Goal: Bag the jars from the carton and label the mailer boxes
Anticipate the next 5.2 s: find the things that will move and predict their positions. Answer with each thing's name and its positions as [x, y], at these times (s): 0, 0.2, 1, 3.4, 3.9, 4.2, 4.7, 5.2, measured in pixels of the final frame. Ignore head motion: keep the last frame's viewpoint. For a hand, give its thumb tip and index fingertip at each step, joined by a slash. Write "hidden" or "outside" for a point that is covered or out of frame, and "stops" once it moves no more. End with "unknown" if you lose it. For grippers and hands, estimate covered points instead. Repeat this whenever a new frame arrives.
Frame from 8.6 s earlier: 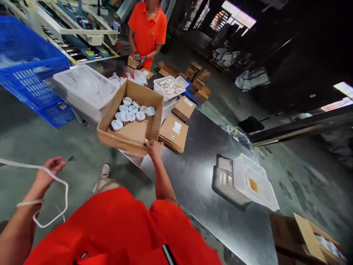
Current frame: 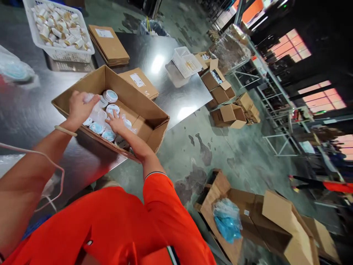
bubble bag for jars: [93, 107] [83, 118] [102, 97] [41, 168] hidden hidden hidden hidden
bubble bag for jars: [119, 129] [119, 121] [122, 131] [84, 106] hidden hidden hidden hidden
clear bubble bag: hidden hidden hidden hidden hidden outside outside [14, 169]
left hand: [95, 99]/[87, 102] [95, 112]/[87, 104] [102, 97]/[94, 100] [44, 161]/[34, 138] outside unknown
right hand: [113, 124]/[107, 122] [116, 112]/[115, 113] [125, 134]/[127, 133] [102, 94]/[102, 95] outside outside outside/[0, 193] outside/[12, 152]

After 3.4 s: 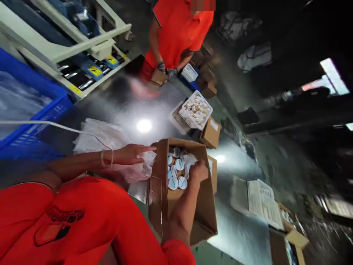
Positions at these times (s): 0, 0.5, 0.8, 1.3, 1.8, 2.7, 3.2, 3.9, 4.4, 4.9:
bubble bag for jars: [141, 163] [61, 102] hidden hidden hidden hidden hidden hidden hidden hidden
clear bubble bag: hidden hidden [95, 136] [99, 138] [128, 144] [142, 158] [134, 160] [130, 150] [131, 157] [128, 171]
stacked white jars: hidden hidden hidden hidden hidden hidden hidden [163, 169] [141, 169] [139, 155]
left hand: [141, 158]/[153, 147] [64, 114]/[66, 114] unknown
right hand: [195, 161]/[195, 162] [82, 122]/[80, 120] [117, 132]/[115, 132] [105, 136]/[105, 139] [136, 132]/[138, 139] [171, 154]/[173, 158] unknown

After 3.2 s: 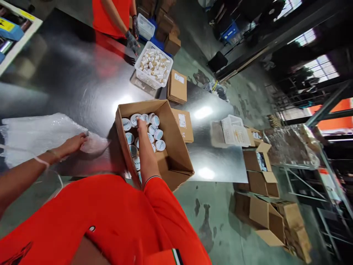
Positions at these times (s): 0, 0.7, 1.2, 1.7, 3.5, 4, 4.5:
clear bubble bag: [94, 144] [85, 135] [86, 142] [84, 156] [94, 151] [94, 145] [94, 139]
stacked white jars: hidden [115, 138] [103, 149] [89, 136] [94, 150] [92, 144] [91, 138]
left hand: [87, 140]/[88, 139] [71, 129]/[75, 124] [69, 134]/[77, 129] unknown

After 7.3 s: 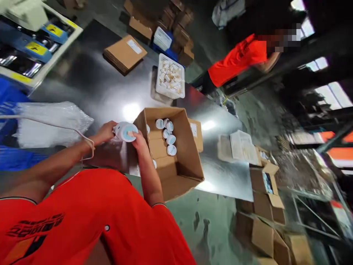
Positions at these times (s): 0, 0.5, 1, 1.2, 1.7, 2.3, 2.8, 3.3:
clear bubble bag: [119, 133] [118, 138] [117, 136] [115, 137] [117, 139] stops
white jar with blue label: [129, 132] [121, 132] [120, 130] [117, 129] [119, 133] [118, 135] stops

